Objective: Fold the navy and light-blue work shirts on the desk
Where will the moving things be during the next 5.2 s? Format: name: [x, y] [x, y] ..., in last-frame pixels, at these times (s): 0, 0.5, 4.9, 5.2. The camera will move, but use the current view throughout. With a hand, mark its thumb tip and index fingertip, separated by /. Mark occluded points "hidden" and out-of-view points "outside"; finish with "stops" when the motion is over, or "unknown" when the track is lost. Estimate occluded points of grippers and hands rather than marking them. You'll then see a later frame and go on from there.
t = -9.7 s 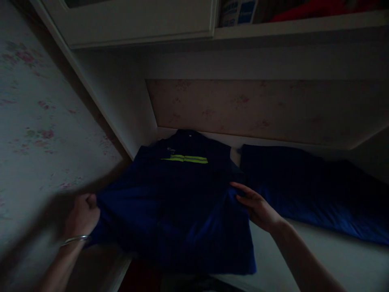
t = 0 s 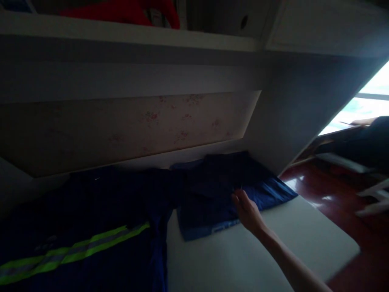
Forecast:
navy work shirt with chest logo: [225, 188] [253, 236] [99, 276] [94, 261]
right hand: [232, 196]/[231, 196] outside [199, 193]/[202, 185] [195, 178]/[196, 174]

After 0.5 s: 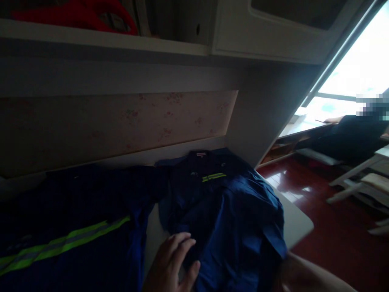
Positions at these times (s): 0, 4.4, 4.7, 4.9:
navy work shirt with chest logo: [228, 223] [78, 272] [72, 256] [72, 256]
left hand: [195, 261]/[194, 239] outside outside [102, 250]/[102, 236]
right hand: [273, 266]/[271, 273] [180, 187]/[184, 180] [178, 174]/[180, 170] [176, 163]/[179, 160]

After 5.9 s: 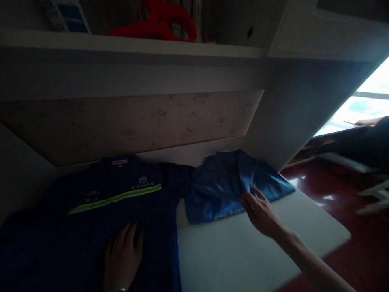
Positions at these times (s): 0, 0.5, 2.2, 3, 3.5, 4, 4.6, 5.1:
light-blue work shirt: [234, 185] [252, 228] [255, 256] hidden hidden [128, 243] [124, 260] outside
left hand: [140, 236]/[138, 226] [244, 265]/[240, 242] [182, 267]/[188, 241] unknown
right hand: [242, 202]/[239, 202] [274, 208]/[270, 202] unknown

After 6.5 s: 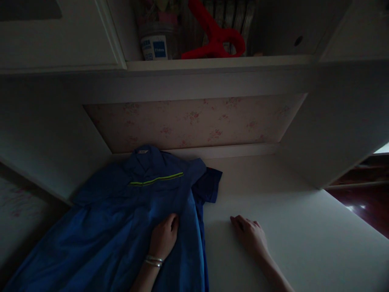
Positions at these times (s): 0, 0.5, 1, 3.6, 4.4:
light-blue work shirt: [137, 231] [137, 231] [137, 231] [236, 254] [222, 231]
left hand: [176, 220]/[179, 218] [176, 220]/[179, 218] [176, 220]/[179, 219] [219, 219]/[219, 209] [153, 183]/[151, 178]
right hand: [233, 218]/[235, 227] [232, 218]/[235, 227] [232, 219]/[235, 227] [257, 202]/[253, 193] [267, 166]/[265, 163]

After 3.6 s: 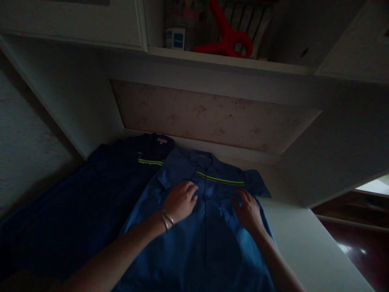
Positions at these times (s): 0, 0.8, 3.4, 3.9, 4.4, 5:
light-blue work shirt: [204, 231] [200, 212] [202, 244] [213, 242] [232, 237] [235, 214]
left hand: [196, 197]/[199, 191] [151, 158]/[150, 154] outside unknown
right hand: [236, 197]/[236, 190] [259, 171]/[259, 169] unknown

